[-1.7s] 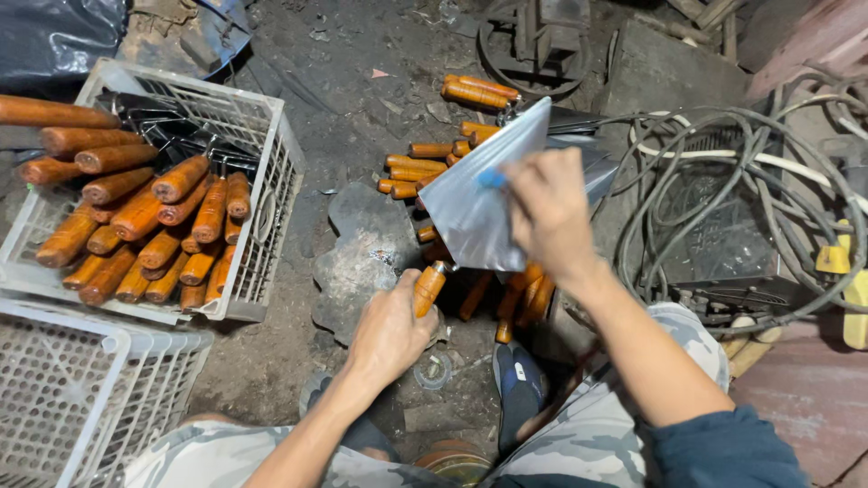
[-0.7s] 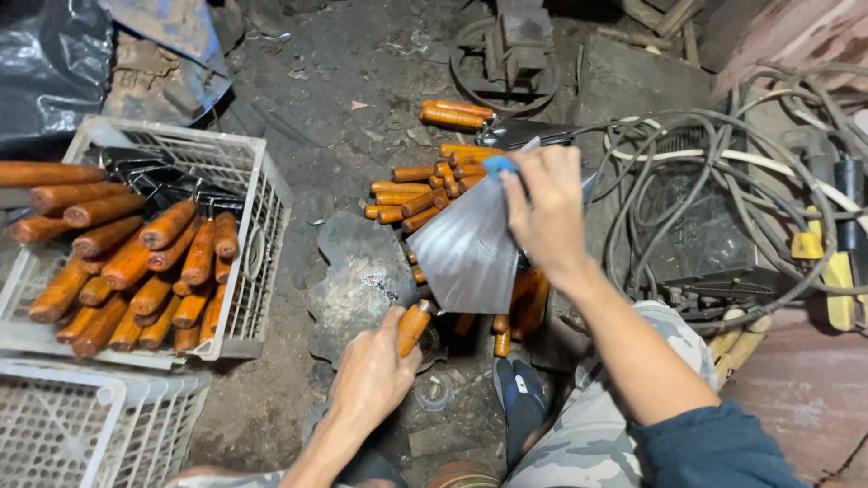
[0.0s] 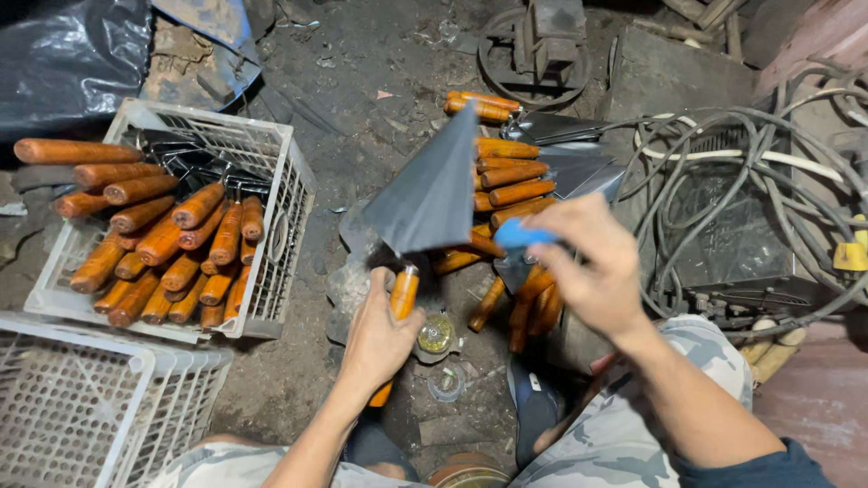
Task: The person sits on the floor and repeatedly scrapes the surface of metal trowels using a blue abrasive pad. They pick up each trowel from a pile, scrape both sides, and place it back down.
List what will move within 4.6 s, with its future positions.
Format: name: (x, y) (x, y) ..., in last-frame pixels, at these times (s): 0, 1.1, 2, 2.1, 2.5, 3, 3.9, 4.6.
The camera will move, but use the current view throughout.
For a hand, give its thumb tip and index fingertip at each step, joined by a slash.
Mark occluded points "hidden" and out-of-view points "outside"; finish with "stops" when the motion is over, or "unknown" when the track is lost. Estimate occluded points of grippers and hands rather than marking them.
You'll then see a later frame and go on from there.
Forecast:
blue abrasive pad: (522, 235) (457, 262) (563, 122) (514, 181) (466, 253) (439, 283) (462, 220) (482, 224)
metal trowel with orange wooden handle: (418, 228) (447, 234) (491, 261) (466, 253) (436, 241) (471, 253) (470, 266) (445, 250)
left hand: (421, 311)/(394, 278) (471, 329)/(461, 326) (486, 365)/(473, 360) (472, 348)/(461, 346) (454, 332)/(443, 329) (474, 352)/(467, 342) (480, 366)/(469, 357) (464, 334)/(455, 332)
right hand: (530, 249)/(528, 227) (479, 280)/(461, 257) (570, 140)/(576, 114) (544, 204)/(527, 177) (496, 274)/(475, 248) (470, 284)/(447, 269) (485, 230)/(480, 210) (498, 234)/(484, 213)

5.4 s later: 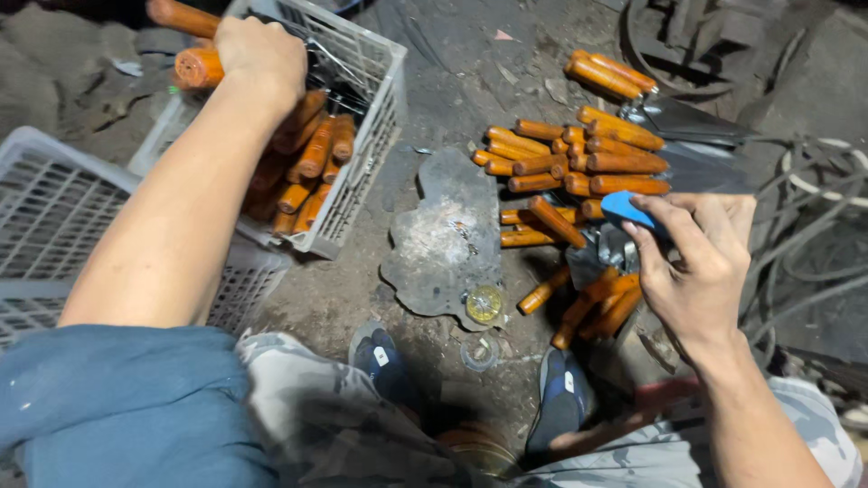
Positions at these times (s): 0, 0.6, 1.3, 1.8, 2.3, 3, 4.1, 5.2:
blue abrasive pad: (629, 210) (850, 189) outside outside outside (561, 231) (642, 171) (808, 149)
metal trowel with orange wooden handle: (258, 65) (333, 92) stops
metal trowel with orange wooden handle: hidden hidden (654, 157) (665, 149) (653, 84) (552, 191) (562, 248) (580, 255)
left hand: (282, 67)/(278, 61) (457, 93)/(454, 86) (632, 156)/(631, 132) (641, 142)/(635, 134) (622, 157)/(601, 165) (513, 297)/(493, 298) (504, 331)/(493, 323) (507, 322)/(501, 266)
right hand: (632, 219)/(644, 201) (828, 187)/(854, 172) outside outside outside (569, 246)/(583, 225) (638, 186)/(652, 171) (783, 146)/(815, 122)

